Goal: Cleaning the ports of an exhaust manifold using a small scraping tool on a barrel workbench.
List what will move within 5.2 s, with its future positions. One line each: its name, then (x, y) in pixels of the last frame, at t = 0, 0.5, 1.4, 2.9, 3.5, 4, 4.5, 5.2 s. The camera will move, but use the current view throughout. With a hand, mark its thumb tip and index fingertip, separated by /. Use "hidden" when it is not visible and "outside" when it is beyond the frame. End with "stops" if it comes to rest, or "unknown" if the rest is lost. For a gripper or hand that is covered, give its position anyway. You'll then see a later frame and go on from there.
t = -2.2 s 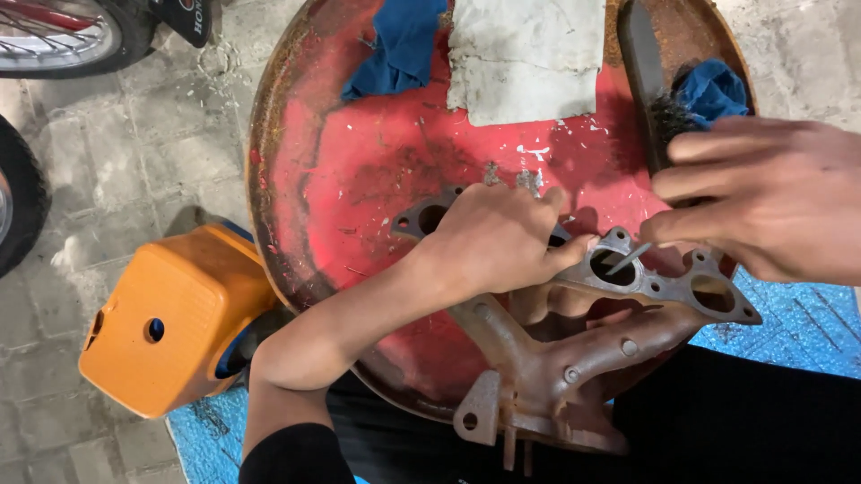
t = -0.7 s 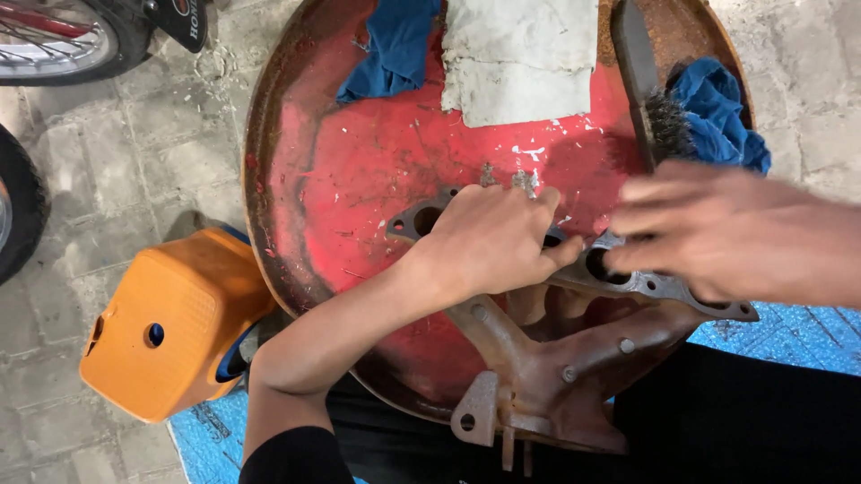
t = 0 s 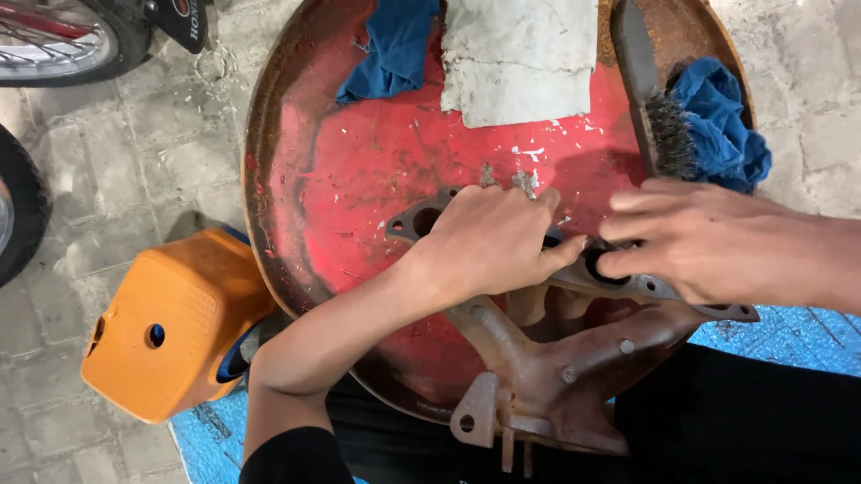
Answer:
thin metal scraping tool: (612, 265) (614, 262) (621, 244) (613, 251) (615, 257) (616, 263) (624, 251) (617, 260)
right hand: (677, 261)/(616, 275) (686, 259)/(622, 265) (642, 249)/(653, 235) (695, 261)/(623, 255) (653, 264)/(636, 275) (657, 267)/(634, 272) (652, 262)/(641, 254) (659, 267)/(632, 274)

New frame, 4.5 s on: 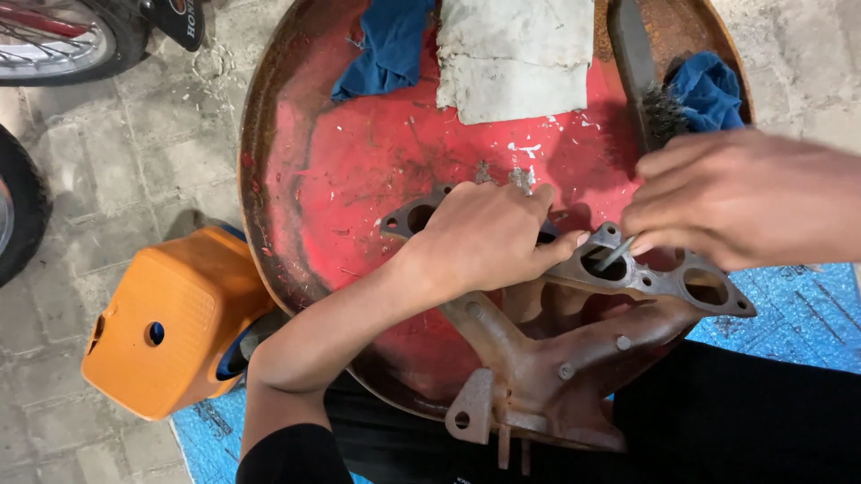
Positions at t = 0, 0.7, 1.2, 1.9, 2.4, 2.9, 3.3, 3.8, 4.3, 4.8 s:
thin metal scraping tool: (622, 250) (615, 259) (610, 265) hidden hidden (633, 238) (618, 257) (618, 254) (619, 250) (636, 242)
right hand: (649, 261)/(638, 253) (657, 265)/(630, 272) (683, 258)/(633, 269) (625, 265)/(626, 257) (662, 262)/(629, 276) (655, 215)/(672, 218) (676, 256)/(652, 263) (638, 249)/(636, 268) (705, 258)/(649, 252) (669, 233)/(661, 241)

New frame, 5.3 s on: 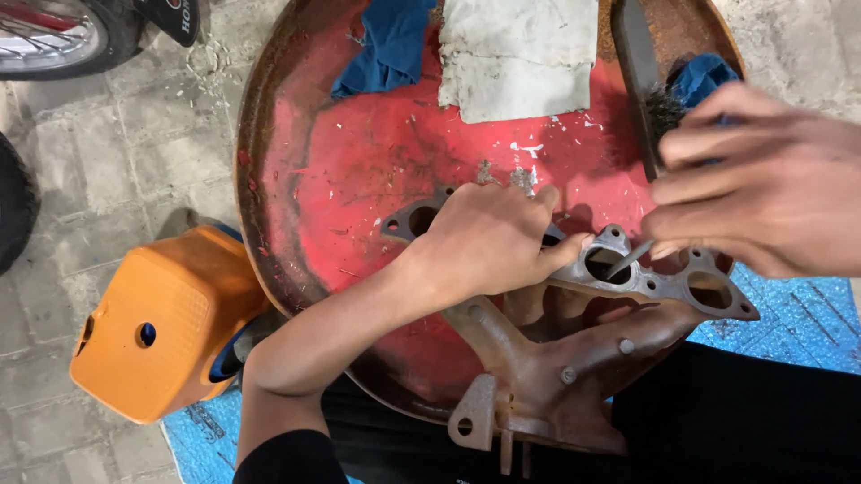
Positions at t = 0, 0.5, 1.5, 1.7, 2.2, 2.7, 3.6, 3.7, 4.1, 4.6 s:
thin metal scraping tool: (639, 251) (614, 269) (615, 261) (611, 271) (610, 269) (647, 246) (642, 248) (642, 249) (640, 249) (624, 268)
right hand: (664, 240)/(668, 245) (665, 274)/(648, 272) (683, 270)/(649, 274) (623, 281)/(648, 277) (670, 256)/(634, 283) (689, 223)/(688, 236) (659, 265)/(629, 282) (662, 264)/(628, 277) (685, 230)/(676, 238) (696, 254)/(663, 271)

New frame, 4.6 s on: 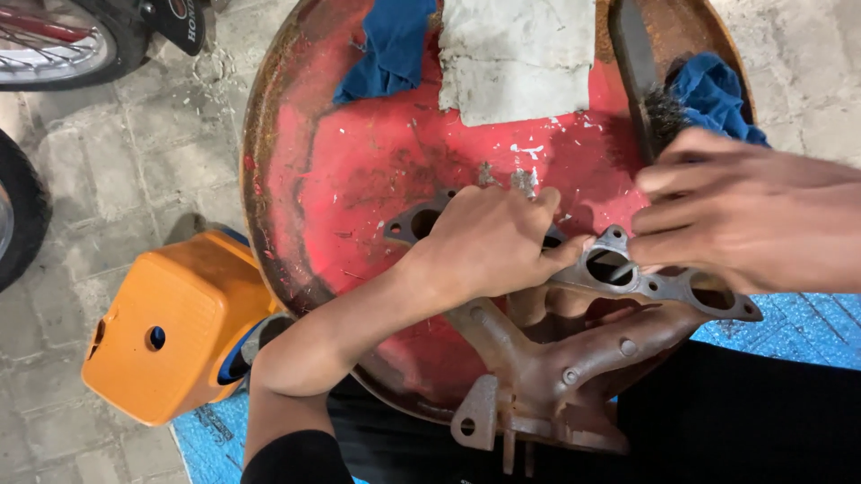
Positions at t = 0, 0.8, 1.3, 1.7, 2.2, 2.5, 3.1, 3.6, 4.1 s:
rusty exhaust manifold: (561, 354) (560, 355) (558, 351) (557, 349) (559, 341) (556, 345) (545, 332) stops
thin metal scraping tool: (624, 269) (625, 270) (655, 260) (621, 245) (616, 222) (611, 226) (613, 212) (606, 221) (602, 216)
left hand: (587, 244)/(543, 212) (586, 245)/(542, 208) (583, 242)/(534, 210) (575, 241)/(537, 201) (585, 226)/(539, 192) (584, 224)/(528, 218) (578, 216)/(524, 203) (568, 218)/(526, 202) (569, 216)/(529, 202)
right hand: (696, 254)/(663, 271) (693, 261)/(663, 271) (611, 283)/(615, 269) (593, 263)/(603, 237) (594, 238)/(600, 189) (591, 240)/(595, 211) (585, 227)/(610, 163) (597, 216)/(596, 182) (585, 224)/(601, 192)

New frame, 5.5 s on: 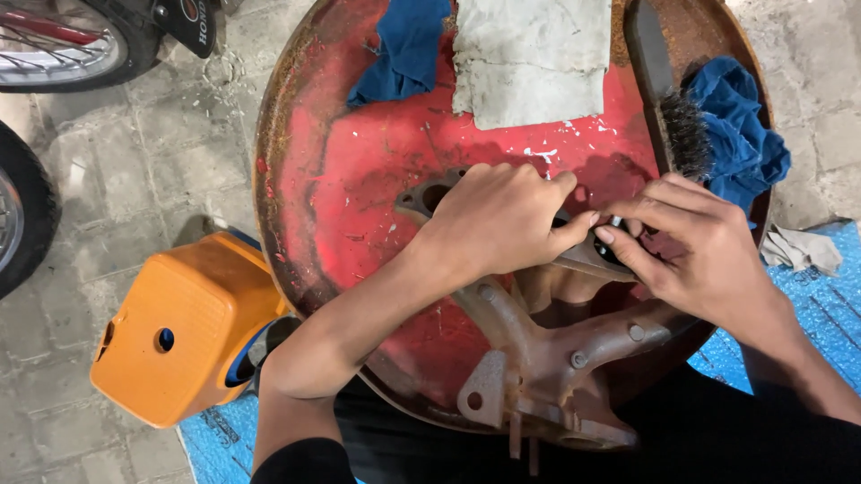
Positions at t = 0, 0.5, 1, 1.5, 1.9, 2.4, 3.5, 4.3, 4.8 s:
thin metal scraping tool: (612, 226) (615, 223) (616, 220) (616, 220) (616, 219) (616, 219) (662, 225) (637, 227) (646, 227)
left hand: (592, 218)/(555, 196) (591, 217)/(557, 194) (592, 214)/(556, 194) (593, 215)/(563, 186) (592, 215)/(556, 196) (594, 215)/(554, 198) (588, 218)/(539, 206) (592, 217)/(552, 202) (592, 217)/(548, 200)
right hand: (596, 236)/(604, 215) (597, 242)/(608, 218) (597, 243)/(608, 214) (598, 243)/(606, 215) (598, 241)/(607, 217) (598, 241)/(607, 217) (695, 193)/(701, 191) (629, 223)/(645, 207) (650, 213)/(674, 198)

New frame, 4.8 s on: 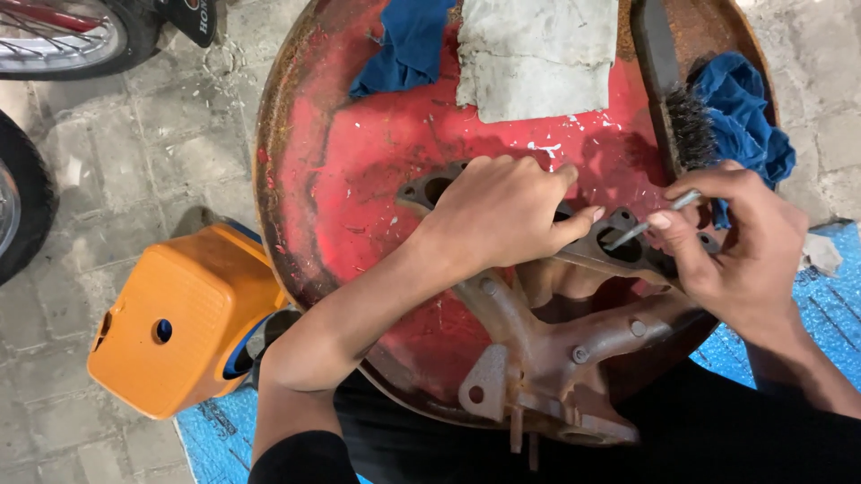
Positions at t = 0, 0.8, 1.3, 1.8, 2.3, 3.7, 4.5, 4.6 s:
thin metal scraping tool: (650, 222) (637, 226) (644, 225) (627, 225) (625, 223) (626, 221) (651, 219) (625, 220)
left hand: (595, 211)/(551, 194) (594, 212)/(560, 186) (595, 212)/(555, 186) (595, 213)/(560, 180) (595, 212)/(561, 179) (595, 211)/(556, 185) (594, 207)/(557, 186) (596, 210)/(563, 172)
right hand: (654, 207)/(678, 193) (627, 226)/(642, 212) (640, 208)/(662, 205) (606, 229)/(634, 231) (603, 235)/(620, 226) (603, 234)/(625, 228) (661, 201)/(666, 194) (601, 237)/(613, 222)

